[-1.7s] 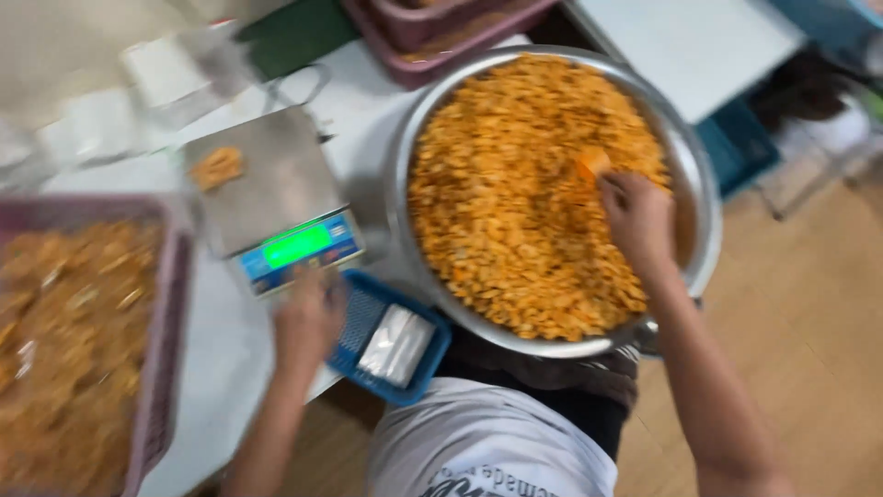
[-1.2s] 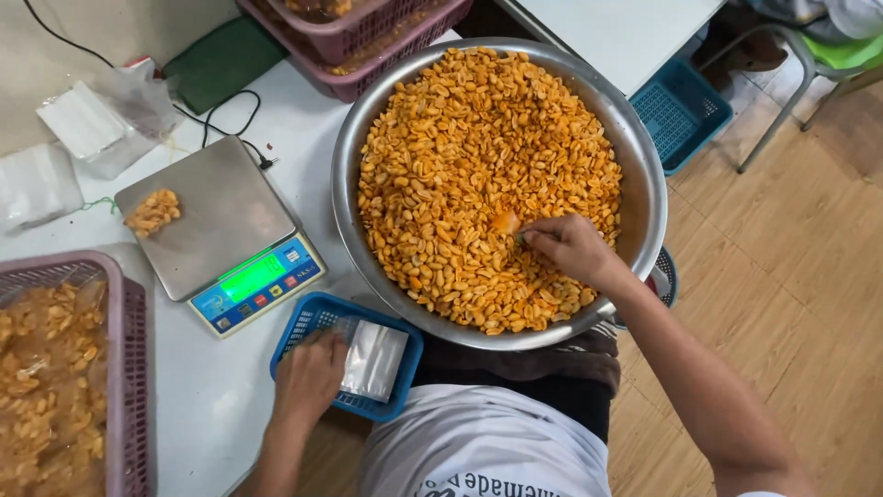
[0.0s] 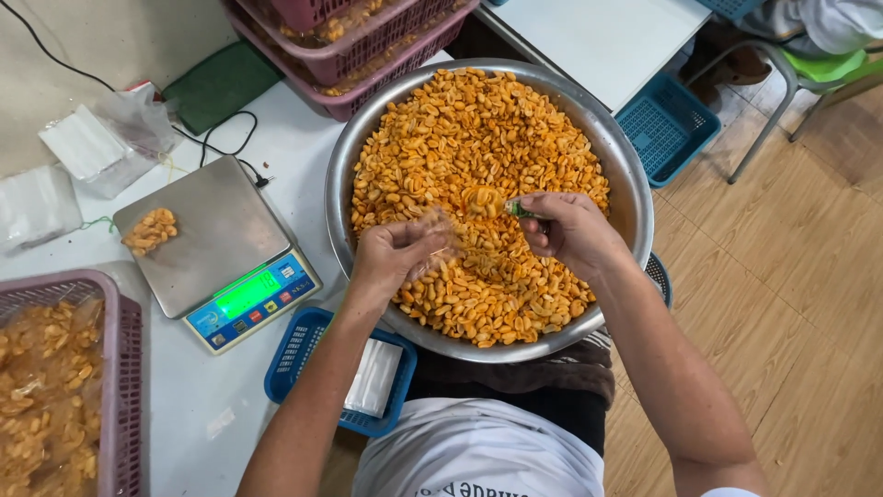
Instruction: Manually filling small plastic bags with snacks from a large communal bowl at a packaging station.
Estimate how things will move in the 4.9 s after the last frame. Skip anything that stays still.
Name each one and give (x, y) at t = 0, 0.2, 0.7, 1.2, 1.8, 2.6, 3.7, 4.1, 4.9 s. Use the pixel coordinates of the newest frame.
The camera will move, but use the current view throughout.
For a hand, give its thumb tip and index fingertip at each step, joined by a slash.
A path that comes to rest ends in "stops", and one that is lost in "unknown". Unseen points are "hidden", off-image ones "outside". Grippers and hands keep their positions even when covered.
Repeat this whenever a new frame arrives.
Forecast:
small orange scoop with green handle: (494, 204) (489, 207) (487, 196) (516, 210) (484, 236) (499, 200) (515, 239) (518, 244) (595, 207)
small clear plastic snack bag: (150, 231) (150, 231) (150, 231) (150, 231) (151, 243) (482, 317) (494, 183) (531, 215) (522, 196)
small clear plastic snack bag: (430, 243) (432, 243) (473, 237) (348, 199) (228, 211) stops
left hand: (441, 237)/(436, 239) (452, 239)/(438, 234) (470, 248)/(466, 210) (323, 195)/(327, 191) (127, 249)/(126, 241) (484, 287)/(492, 279) (481, 149)/(483, 164) (542, 220)/(519, 199) (532, 201)/(529, 190)
right hand: (525, 204)/(514, 208) (521, 206)/(510, 210) (514, 219)/(505, 208) (536, 227)/(527, 215) (510, 240)/(499, 239) (533, 214)/(523, 203) (540, 255)/(525, 247) (545, 253)/(535, 245) (627, 213)/(616, 206)

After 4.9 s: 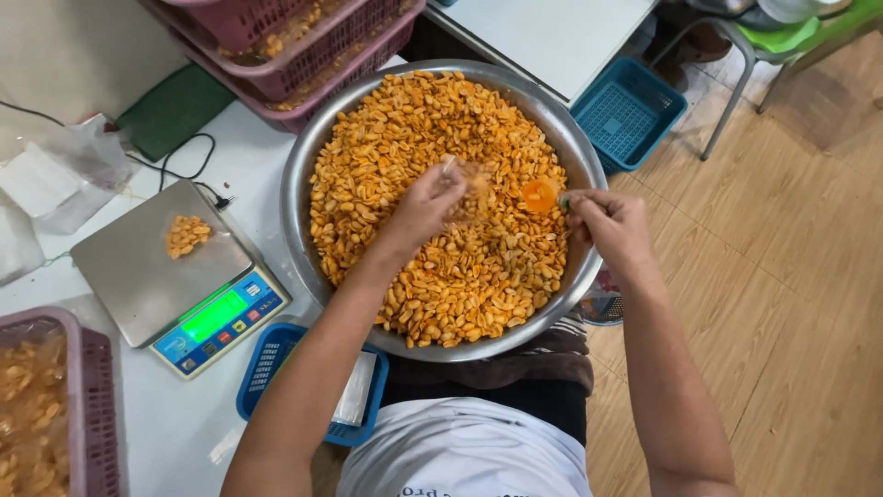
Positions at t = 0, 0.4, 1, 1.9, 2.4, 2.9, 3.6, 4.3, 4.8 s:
small orange scoop with green handle: (545, 197) (489, 176) (521, 222) (427, 204) (428, 230) (407, 206) (441, 244) (437, 197) (437, 192)
small clear plastic snack bag: (469, 193) (449, 228) outside hidden hidden hidden hidden hidden hidden
small clear plastic snack bag: hidden hidden hidden (274, 359) (353, 269) (390, 258) (399, 241) (411, 249) (418, 243)
left hand: (476, 198)/(475, 187) (470, 257)/(457, 186) outside (287, 360)/(294, 344) (368, 272)/(366, 267) (409, 259)/(403, 237) (411, 262)/(400, 215) (414, 267)/(411, 216) (430, 262)/(426, 212)
right hand: (575, 201)/(566, 195) (510, 202)/(503, 189) (544, 238)/(537, 228) (446, 221)/(437, 218) (457, 225)/(446, 231) (440, 226)/(426, 214) (459, 249)/(450, 243) (474, 206)/(461, 194) (476, 205)/(464, 196)

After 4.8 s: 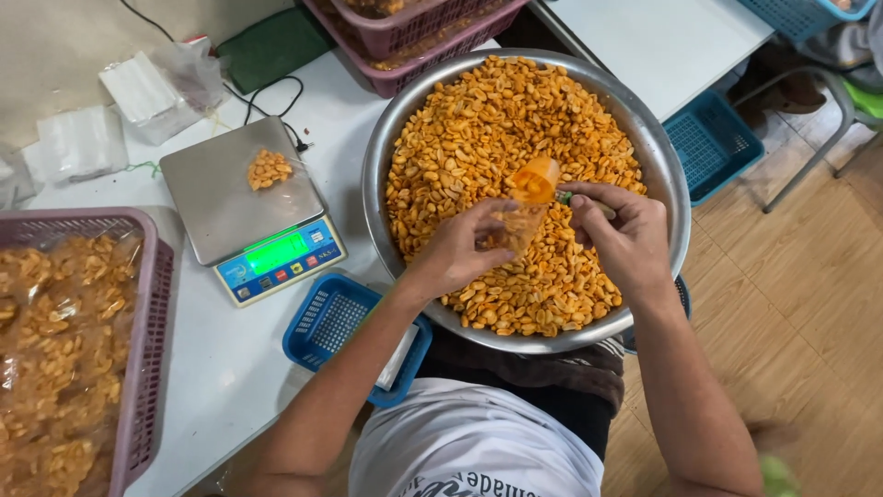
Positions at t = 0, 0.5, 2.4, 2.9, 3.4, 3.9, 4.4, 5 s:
small orange scoop with green handle: (539, 182) (573, 185) (557, 212) (551, 111) (522, 219) (511, 200) (526, 178) (534, 197)
small clear plastic snack bag: (269, 170) (269, 170) (25, 393) hidden hidden hidden hidden hidden
small clear plastic snack bag: (515, 228) (423, 197) (195, 177) stops
small clear plastic snack bag: hidden hidden hidden hidden (372, 299) (462, 229) (503, 218) (318, 148)
left hand: (510, 250)/(515, 200) (418, 187)/(422, 189) (75, 386)/(56, 394) (386, 336)/(361, 325) (375, 287)/(379, 277) (482, 239)/(473, 234) (502, 236)/(506, 208) (317, 141)/(319, 139)
right hand: (577, 203)/(566, 191) (607, 200)/(591, 193) (587, 222)/(574, 218) (555, 148)/(553, 144) (532, 218)/(521, 221) (546, 205)/(532, 202) (555, 203)/(542, 192) (568, 202)/(558, 200)

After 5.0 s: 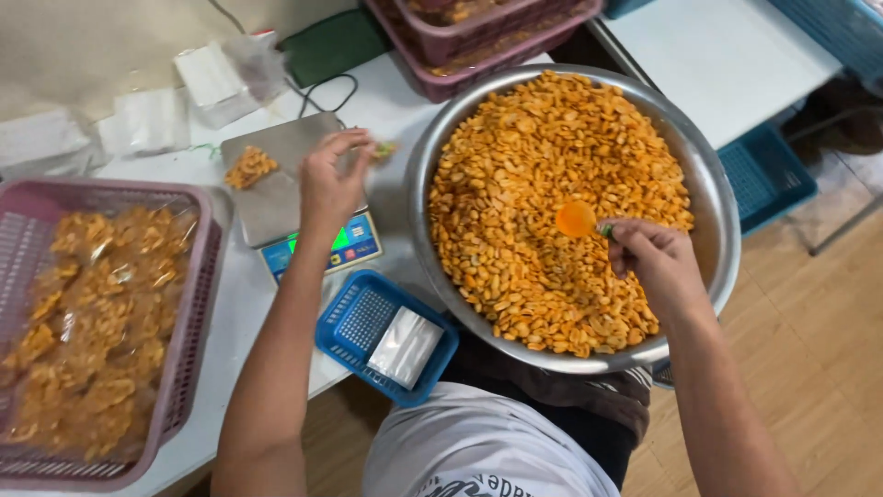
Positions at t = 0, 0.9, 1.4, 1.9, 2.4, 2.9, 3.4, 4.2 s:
small orange scoop with green handle: (581, 221) (563, 243) (596, 212) (604, 231) (589, 142) (567, 243) (577, 217) (597, 197)
small clear plastic snack bag: (251, 168) (454, 256) (550, 255) (118, 337) hidden hidden hidden hidden
small clear plastic snack bag: (373, 152) (324, 170) stops
small clear plastic snack bag: hidden hidden hidden hidden hidden (375, 296) (503, 248) (574, 243)
left hand: (373, 145)/(375, 144) (466, 298)/(458, 237) (542, 284)/(550, 226) (133, 354)/(147, 339) (414, 342)/(388, 328) (372, 296)/(388, 287) (506, 243)/(509, 247) (572, 254)/(575, 226)
right hand: (616, 230)/(605, 226) (598, 251)/(584, 243) (637, 229)/(619, 217) (638, 240)/(619, 239) (590, 174)/(589, 167) (581, 244)/(566, 244) (610, 224)/(593, 224) (630, 225)/(615, 209)

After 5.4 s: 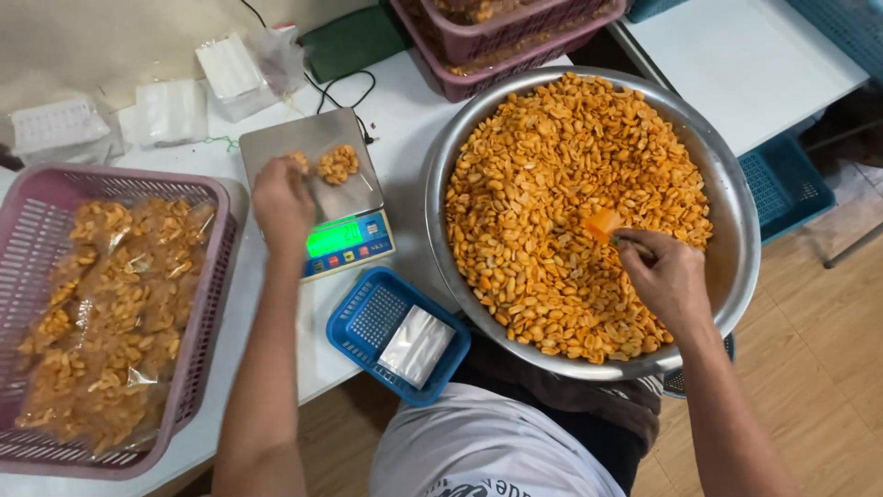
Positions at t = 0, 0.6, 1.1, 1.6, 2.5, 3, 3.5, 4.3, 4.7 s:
small orange scoop with green handle: (604, 226) (599, 230) (613, 238) (622, 241) (573, 205) (567, 238) (590, 201) (619, 208) (580, 222)
small clear plastic snack bag: (338, 166) (463, 232) (564, 275) (235, 260) hidden hidden hidden hidden hidden
small clear plastic snack bag: (294, 166) (289, 167) (289, 167) (289, 167) (289, 167) (289, 167) (289, 167) (289, 167) (274, 166)
small clear plastic snack bag: hidden hidden hidden hidden (381, 300) (499, 254) (555, 253) (500, 168) (327, 158)
left hand: (303, 168)/(301, 164) (446, 211)/(461, 204) (572, 260)/(580, 255) (260, 296)/(247, 269) (387, 305)/(396, 302) (514, 254)/(508, 255) (570, 247)/(570, 227) (510, 163)/(514, 163) (319, 191)/(314, 158)
right hand: (623, 248)/(615, 237) (622, 255)/(611, 243) (635, 259)/(623, 247) (640, 267)/(631, 253) (589, 227)/(579, 220) (596, 238)/(585, 242) (614, 235)/(604, 217) (650, 232)/(639, 217) (605, 245)/(591, 233)

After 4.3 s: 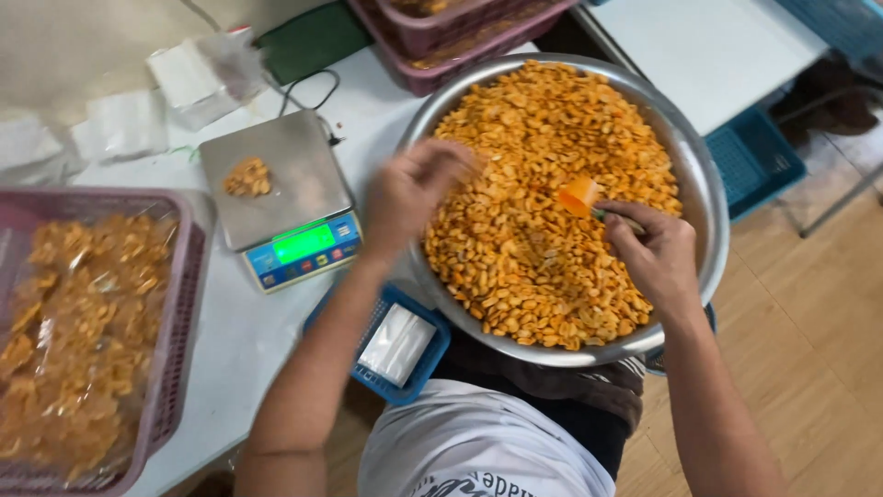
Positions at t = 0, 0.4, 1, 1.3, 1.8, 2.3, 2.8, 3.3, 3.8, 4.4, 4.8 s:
small orange scoop with green handle: (581, 199) (547, 215) (562, 214) (566, 169) (539, 215) (539, 233) (540, 216) (561, 191) (544, 242) (569, 184) (586, 188)
small clear plastic snack bag: (247, 178) (233, 178) (72, 272) hidden hidden hidden hidden hidden hidden hidden hidden
small clear plastic snack bag: (459, 166) (290, 166) stops
small clear plastic snack bag: hidden hidden hidden hidden hidden (402, 282) (493, 252) (537, 240) (537, 224) (546, 226) (533, 230)
left hand: (466, 161)/(470, 161) (283, 200)/(273, 167) (92, 252)/(103, 269) (352, 326)/(338, 303) (395, 326)/(383, 321) (411, 296)/(411, 282) (500, 247)/(498, 238) (543, 248)/(544, 211) (525, 243)/(537, 205) (535, 242)/(548, 201) (526, 208)/(533, 203)
right hand: (612, 221)/(601, 207) (572, 236)/(558, 225) (588, 230)/(578, 223) (583, 182)/(576, 179) (557, 236)/(545, 238) (574, 232)/(555, 234) (576, 227)/(560, 223) (592, 217)/(579, 206) (568, 245)/(553, 245) (611, 207)/(596, 192) (603, 213)/(596, 197)

